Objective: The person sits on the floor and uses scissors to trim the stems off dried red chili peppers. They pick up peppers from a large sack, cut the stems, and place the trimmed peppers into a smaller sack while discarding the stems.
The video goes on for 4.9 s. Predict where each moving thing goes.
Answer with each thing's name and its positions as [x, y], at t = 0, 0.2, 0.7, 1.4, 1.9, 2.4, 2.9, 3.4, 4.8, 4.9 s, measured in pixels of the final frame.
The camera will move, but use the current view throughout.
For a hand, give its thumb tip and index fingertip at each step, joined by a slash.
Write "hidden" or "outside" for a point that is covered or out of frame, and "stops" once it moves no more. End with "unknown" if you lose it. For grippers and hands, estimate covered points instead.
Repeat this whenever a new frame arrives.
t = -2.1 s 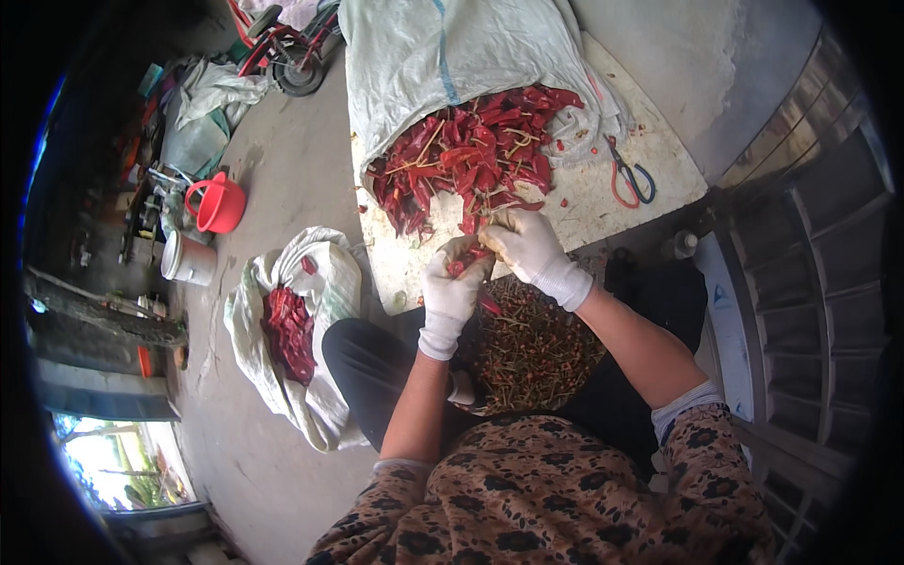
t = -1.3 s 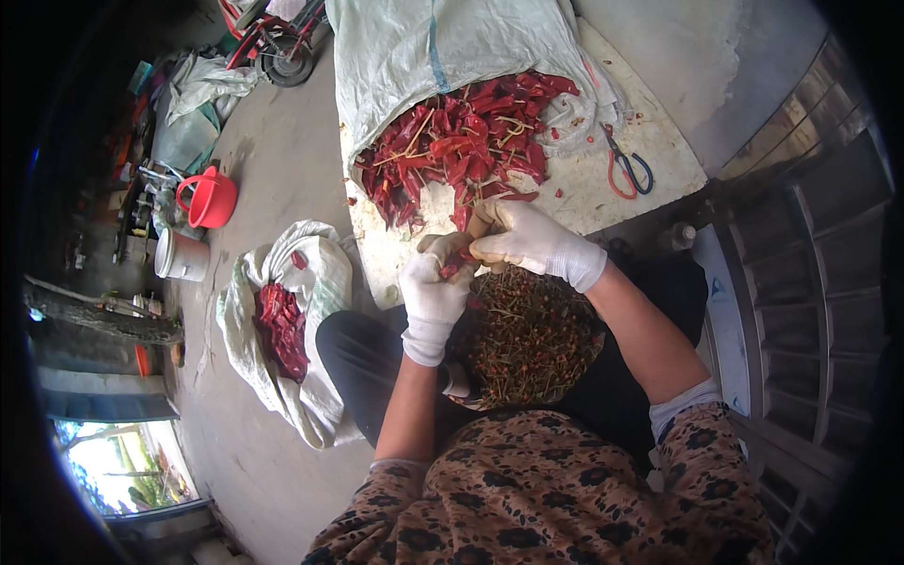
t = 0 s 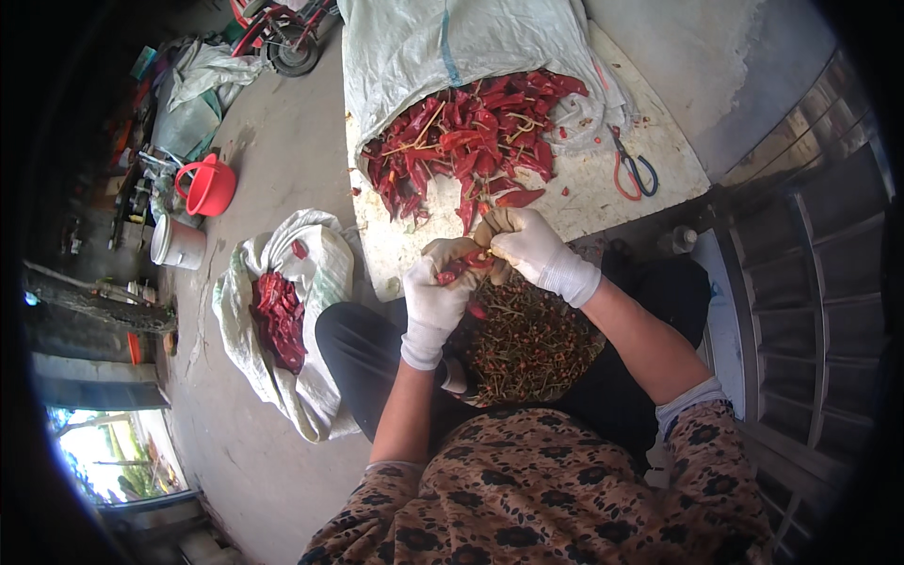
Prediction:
handful of dried red chili peppers: [460, 268] [449, 268] [266, 291] hidden hidden hidden hidden hidden hidden hidden
handful of red and orange dried chili peppers: hidden hidden hidden [415, 230] [463, 248] [489, 263] [478, 205] [430, 233] [507, 302] [504, 301]
left hand: [484, 265]/[472, 250] [478, 264]/[466, 247] [287, 306]/[270, 295] [426, 235]/[417, 226] [478, 257]/[456, 232] [499, 272]/[490, 254] [488, 215]/[484, 204] [431, 240]/[419, 224] [513, 310]/[510, 301] [509, 312]/[504, 304]
right hand: [483, 242]/[478, 237] [487, 253]/[477, 240] [530, 201]/[514, 187] [512, 194]/[505, 188] [469, 237]/[475, 230] [497, 191]/[495, 210] [523, 169]/[532, 182] [517, 184]/[528, 189] [538, 171]/[531, 190] [542, 168]/[533, 180]

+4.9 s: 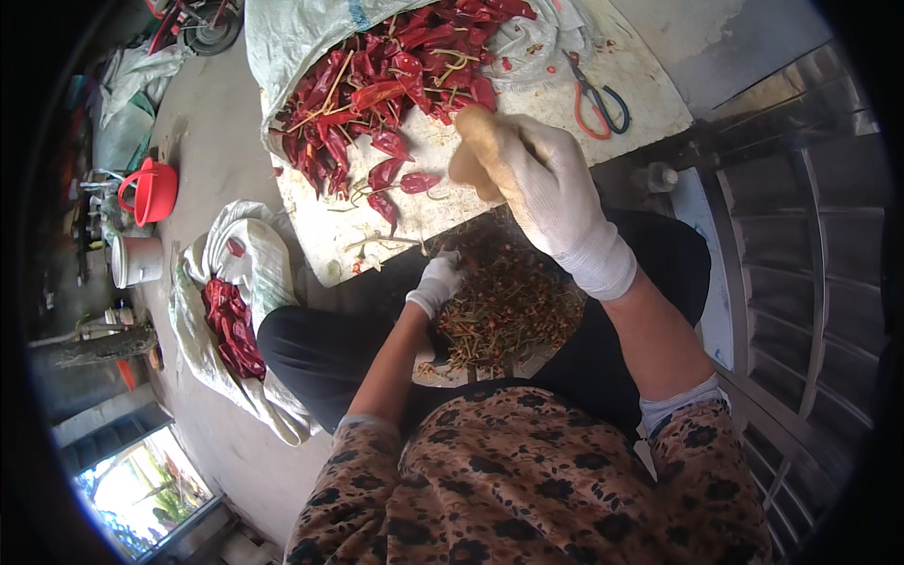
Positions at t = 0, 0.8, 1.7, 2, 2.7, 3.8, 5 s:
scissors with orange and blue handles: [590, 96] [590, 96] [586, 93] [594, 72] [417, 286] [428, 281] [513, 152]
handful of red and orange dried chili peppers: [462, 260] [428, 301] [354, 301] [332, 312] [348, 306] [356, 296] hidden
left hand: [468, 272]/[462, 262] [445, 301]/[436, 282] [380, 326]/[359, 303] [343, 320]/[336, 298] [369, 319]/[352, 293] [362, 296]/[336, 278] [390, 209]/[371, 220]
right hand: [469, 129]/[462, 141] [462, 148]/[456, 153] [583, 97]/[593, 91] [573, 75]/[587, 75] [407, 315]/[391, 275] [422, 296]/[428, 271] [486, 148]/[462, 139]

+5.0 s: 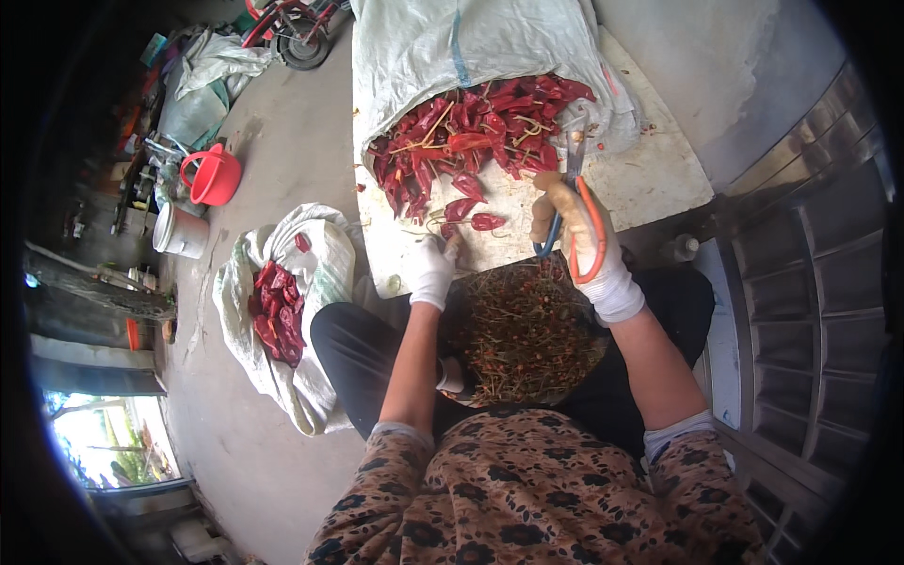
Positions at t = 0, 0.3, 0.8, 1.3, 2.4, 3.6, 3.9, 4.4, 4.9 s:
scissors with orange and blue handles: [572, 198] [529, 225] [498, 252] [499, 263] [505, 259] [524, 241] [509, 264] [514, 267] [495, 268]
few dark red dried chili peppers: [446, 233] [413, 219] [452, 233] [463, 229] [463, 239] [450, 253] [453, 256] [459, 242] [461, 255]
left hand: [455, 242]/[436, 249] [421, 221]/[413, 223] [463, 240]/[453, 219] [466, 244]/[459, 224] [461, 252]/[463, 227] [461, 251]/[448, 232] [459, 250]/[419, 208] [463, 248]/[459, 229] [454, 238]/[458, 231]
right hand: [555, 190]/[537, 184] [512, 225]/[520, 210] [503, 259]/[507, 235] [511, 267]/[502, 241] [503, 257]/[498, 231] [526, 238]/[529, 224] [515, 265]/[520, 258] [491, 275]/[486, 294] [499, 271]/[504, 263]

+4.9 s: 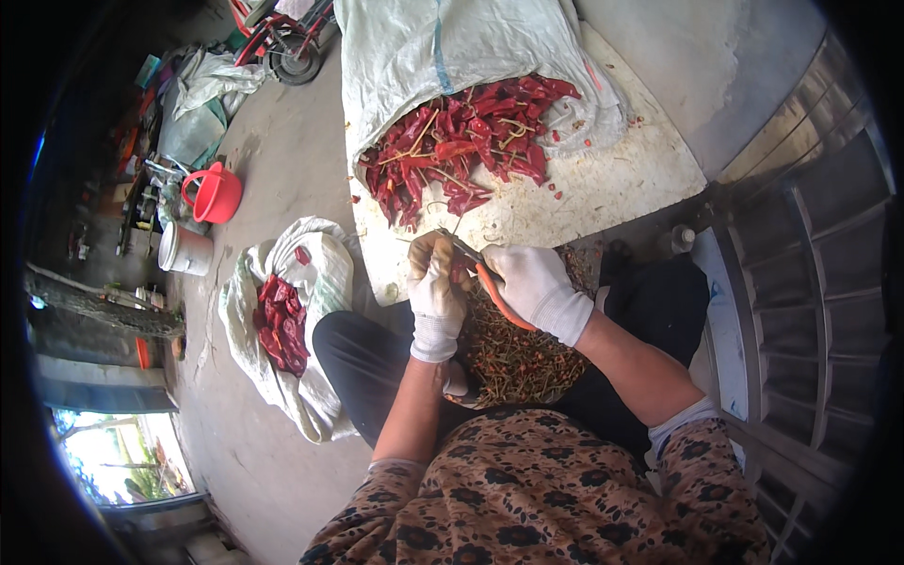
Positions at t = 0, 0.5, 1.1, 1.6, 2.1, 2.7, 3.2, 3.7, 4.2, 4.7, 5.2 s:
scissors with orange and blue handles: [484, 271] [546, 225] [562, 206] [494, 260] [491, 256] [495, 276] [520, 229] [544, 214] [520, 228] [520, 214] [502, 249]
few dark red dried chili peppers: [449, 260] [341, 292] hidden hidden hidden hidden hidden hidden hidden hidden hidden
handful of dried red chili peppers: hidden hidden [461, 201] [452, 237] [447, 248] [431, 252] [436, 228] [448, 217] [434, 253] [443, 169] [436, 224]
left hand: [441, 243]/[446, 237] [326, 283]/[328, 275] [456, 207]/[441, 216] [454, 245]/[443, 230] [439, 249]/[434, 221] [438, 267]/[446, 229] [454, 231]/[447, 217] [462, 220]/[446, 224] [449, 253]/[444, 249] [453, 163]/[439, 163] [441, 224]/[415, 193]
right hand: [488, 274]/[493, 266] [530, 198]/[514, 204] [553, 186]/[537, 183] [506, 252]/[505, 241] [503, 252]/[503, 246] [485, 284]/[480, 305] [515, 242]/[511, 229] [527, 210]/[533, 189] [524, 228]/[521, 207] [523, 217]/[526, 199] [511, 247]/[514, 245]

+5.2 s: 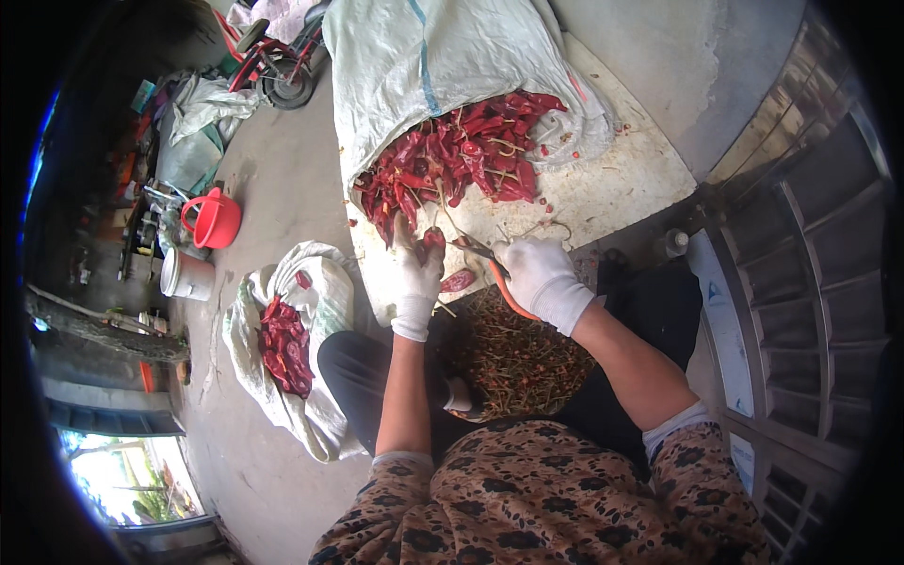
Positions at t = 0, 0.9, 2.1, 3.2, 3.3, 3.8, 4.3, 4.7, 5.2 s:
scissors with orange and blue handles: [496, 266] [492, 264] [535, 217] [511, 244] [495, 246] [478, 271] [555, 211] [535, 213] [567, 182]
handful of dried red chili peppers: [431, 244] [420, 254] [441, 294] [432, 268] [442, 286] [467, 296] [370, 341] [272, 338] [271, 339]
slender dried red chili pepper: hidden hidden hidden [438, 235] [438, 235] [438, 235] [438, 235] [438, 235] [446, 257]
left hand: [436, 244]/[408, 215] [429, 252]/[428, 237] [454, 301]/[435, 277] [440, 267]/[434, 263] [445, 269]/[442, 261] [479, 286]/[479, 277] [368, 340]/[367, 330] [323, 306]/[313, 295] [446, 271]/[439, 268]
right hand: [504, 264]/[508, 261] [501, 257]/[502, 250] [518, 227]/[511, 216] [503, 245]/[504, 216] [485, 259]/[488, 226] [480, 277]/[471, 259] [540, 196]/[544, 190] [520, 208]/[532, 202] [560, 180]/[580, 170]

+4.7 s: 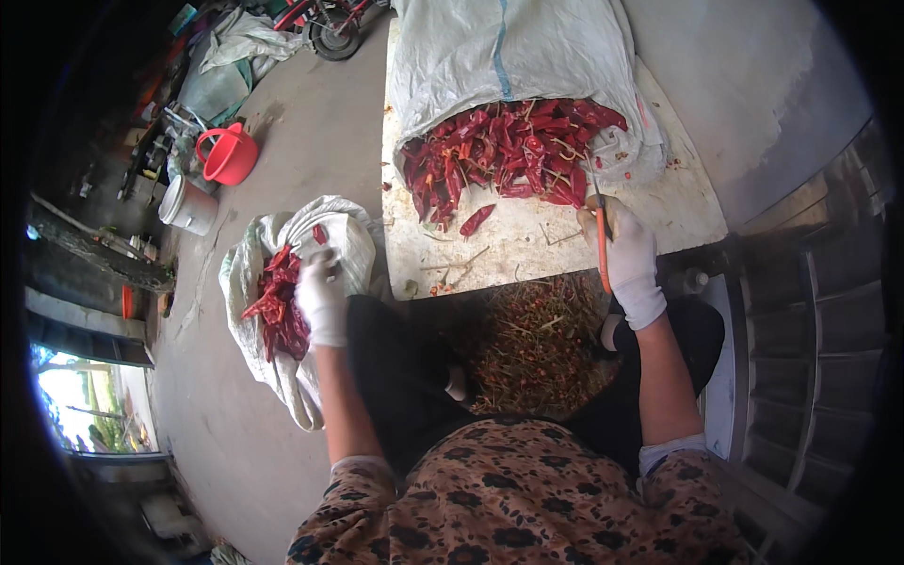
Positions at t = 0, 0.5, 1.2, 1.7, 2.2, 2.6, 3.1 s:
scissors with orange and blue handles: [600, 223] [617, 200] [640, 211] stops
small white woven sack of trimmed peppers: [292, 304] [292, 304] [292, 304] [292, 304] [294, 318] [320, 308] [266, 352]
slender dried red chili pepper: [477, 219] [483, 244] [441, 340] [333, 405] hidden hidden hidden
left hand: [341, 266]/[333, 253] [478, 257]/[470, 253] [452, 339]/[441, 318] [320, 401]/[349, 392] [311, 414]/[312, 408] [270, 337]/[247, 338] [231, 419]/[231, 413]
right hand: [583, 214]/[592, 211] [609, 195]/[628, 191] [466, 336]/[468, 319] [379, 395]/[372, 386] [304, 229]/[326, 204] [359, 230]/[371, 223] [270, 283]/[267, 270]

